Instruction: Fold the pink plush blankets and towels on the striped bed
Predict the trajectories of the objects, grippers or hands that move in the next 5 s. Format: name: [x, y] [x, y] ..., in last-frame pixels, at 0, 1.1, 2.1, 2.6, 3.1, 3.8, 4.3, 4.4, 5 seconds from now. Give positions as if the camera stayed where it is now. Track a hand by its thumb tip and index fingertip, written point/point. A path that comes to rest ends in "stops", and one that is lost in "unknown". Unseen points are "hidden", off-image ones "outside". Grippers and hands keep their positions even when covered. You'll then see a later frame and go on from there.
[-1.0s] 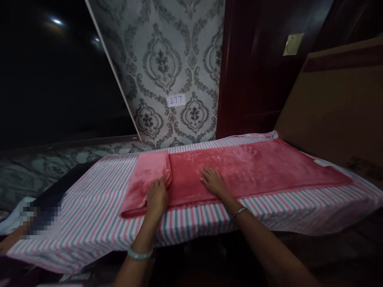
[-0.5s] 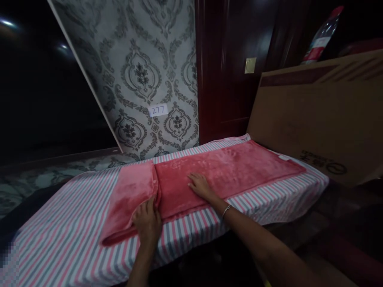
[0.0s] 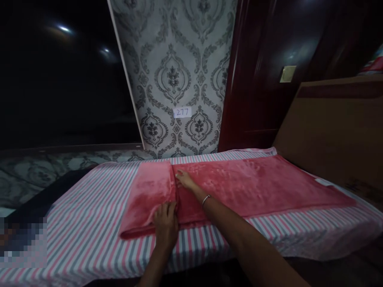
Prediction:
left hand: [170, 213]/[175, 203] [185, 217]/[191, 208] [162, 210]/[162, 203] [162, 212]/[165, 209] [150, 226]/[149, 211] [140, 223]/[142, 216] [133, 228]/[141, 222] [133, 229]/[140, 223] [167, 224]/[172, 212]

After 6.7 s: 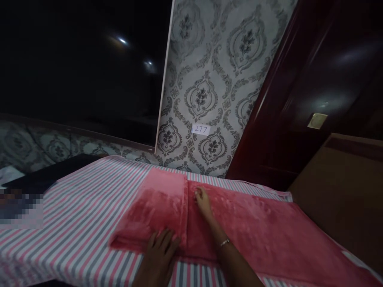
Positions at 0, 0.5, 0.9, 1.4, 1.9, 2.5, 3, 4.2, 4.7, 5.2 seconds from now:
pink plush blanket: [227, 225] [225, 225] [225, 225] [226, 226] [228, 223] [228, 223] [228, 223] hidden [210, 218] [211, 214]
left hand: [168, 254]/[180, 239] [173, 253]/[180, 240] [174, 255]/[179, 242] [169, 256]/[181, 241] [169, 257]/[183, 241] [159, 194]/[158, 184] [162, 194]/[161, 184] unknown
right hand: [195, 189]/[193, 188] [186, 180]/[187, 175] [189, 183]/[190, 177] [178, 185]/[183, 180] [166, 211]/[174, 197] stops

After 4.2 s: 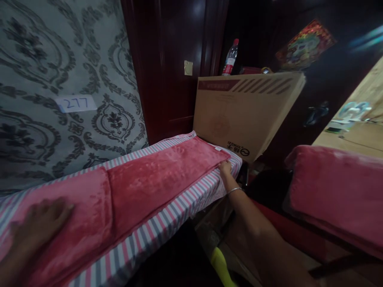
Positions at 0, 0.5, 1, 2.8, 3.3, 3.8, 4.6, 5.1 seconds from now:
pink plush blanket: hidden [146, 192] [144, 190] [126, 200] [123, 200] [124, 200] [126, 203] [124, 206]

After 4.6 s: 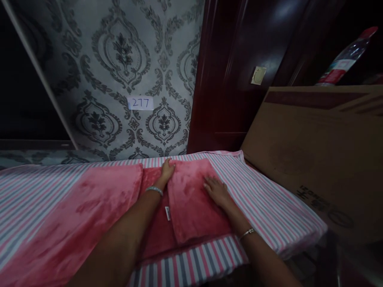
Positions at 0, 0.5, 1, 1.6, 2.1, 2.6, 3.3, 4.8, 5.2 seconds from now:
right hand: [205, 183]/[204, 175] [198, 171]/[199, 166] [201, 169]/[201, 164] [215, 204]/[215, 191] [215, 204]/[215, 192] [178, 240]/[176, 215] [178, 232]/[173, 222] [143, 180]/[141, 169] [127, 194]/[136, 179]

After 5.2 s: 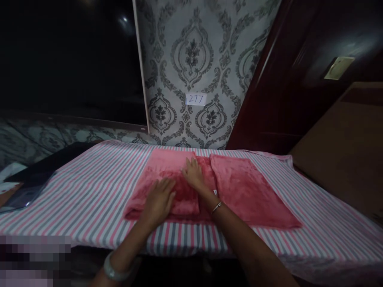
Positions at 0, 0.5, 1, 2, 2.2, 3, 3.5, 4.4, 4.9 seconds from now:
pink plush blanket: [203, 187] [204, 186] [204, 186] [205, 185] [205, 187] [205, 187] [202, 185] [198, 188] [173, 188]
left hand: [174, 196]/[176, 184] [163, 198]/[159, 182] [163, 197]/[159, 181] [209, 159]/[210, 156] [221, 164]/[219, 157] [219, 173]/[217, 164] [194, 197]/[193, 182] [191, 185]/[187, 171] [146, 172]/[153, 170]
right hand: [183, 170]/[187, 160] [176, 188]/[182, 174] [179, 201]/[181, 185] [216, 184]/[217, 172] [214, 187]/[216, 174] [216, 188]/[216, 176] [278, 192]/[283, 188] [241, 154]/[243, 153] [177, 172]/[175, 166]

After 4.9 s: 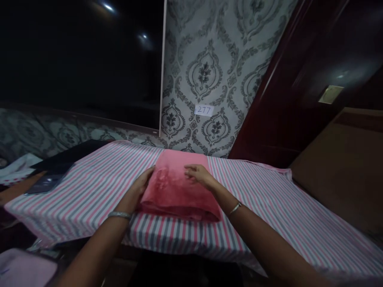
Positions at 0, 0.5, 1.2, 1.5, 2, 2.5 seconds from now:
pink plush blanket: [181, 185] [181, 184] [180, 180] [187, 172] [194, 193] [196, 195]
left hand: [158, 169]/[163, 169] [164, 164]/[164, 154] [162, 168]/[159, 167] [165, 158]/[162, 155] [157, 214]/[158, 213] [157, 190]/[155, 189]
right hand: [185, 171]/[182, 167] [204, 180]/[208, 175] [201, 193]/[202, 186] [214, 165]/[212, 159] [235, 179]/[234, 175] [228, 207]/[224, 203]

